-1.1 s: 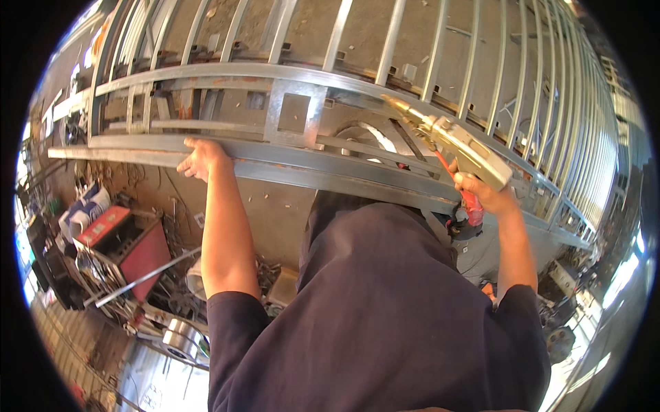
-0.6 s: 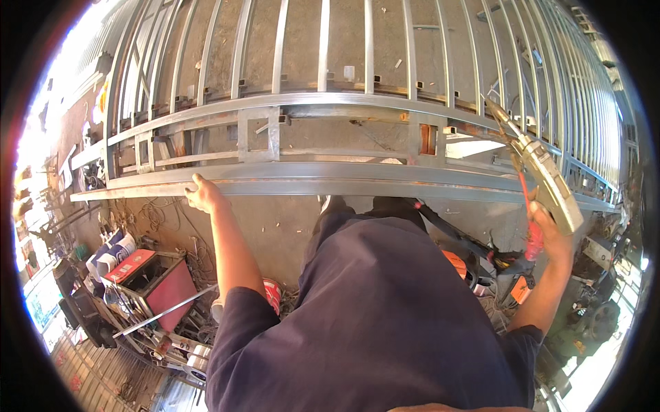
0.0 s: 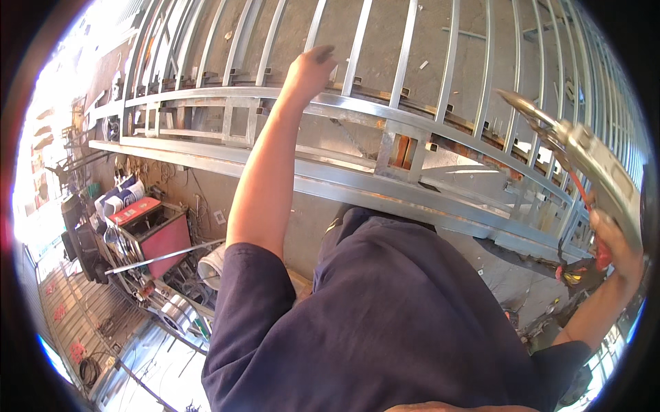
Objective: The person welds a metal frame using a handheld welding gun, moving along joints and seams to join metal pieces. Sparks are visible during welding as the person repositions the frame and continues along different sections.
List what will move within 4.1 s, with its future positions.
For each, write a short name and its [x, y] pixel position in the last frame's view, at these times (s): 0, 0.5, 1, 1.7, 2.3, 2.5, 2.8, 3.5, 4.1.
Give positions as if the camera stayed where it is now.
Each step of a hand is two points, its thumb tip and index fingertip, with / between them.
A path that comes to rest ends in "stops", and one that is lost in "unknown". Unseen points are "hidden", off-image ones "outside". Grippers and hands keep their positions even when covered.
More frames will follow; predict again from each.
handheld welding gun: [596, 170] [433, 77] [412, 79] [414, 80] [417, 81] [420, 81] [448, 81] [462, 100] [462, 99]
left hand: [333, 60]/[330, 48] [360, 62]/[349, 62] [360, 60]/[350, 60] [359, 60]/[349, 57] [357, 59]/[349, 58] [357, 59]/[350, 58] [355, 58]/[350, 56] [405, 68]/[396, 53] [404, 66]/[398, 53]
right hand: [596, 222]/[600, 189] [446, 92]/[437, 82] [419, 92]/[408, 89] [418, 94]/[409, 89] [423, 95]/[414, 88] [426, 96]/[417, 89] [459, 98]/[450, 93] [470, 115]/[455, 108] [470, 115]/[456, 106]

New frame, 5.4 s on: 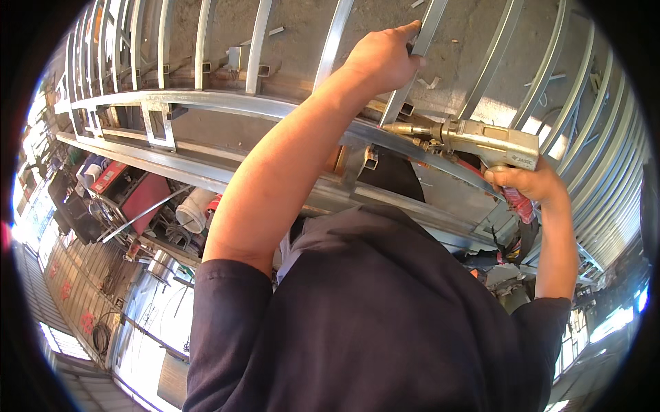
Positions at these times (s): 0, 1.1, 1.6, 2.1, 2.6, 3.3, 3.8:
handheld welding gun: [488, 141] [489, 143] [493, 147] [524, 171] stops
left hand: [420, 65]/[412, 26] [417, 65]/[410, 28] [419, 65]/[410, 27] [449, 59]/[440, 25] [464, 92]/[464, 52] [461, 89]/[458, 48] [465, 92]/[467, 51]
right hand: [493, 178]/[481, 145] [491, 178]/[482, 149] [494, 181]/[484, 150] [524, 204]/[521, 183] [517, 200]/[511, 178] stops

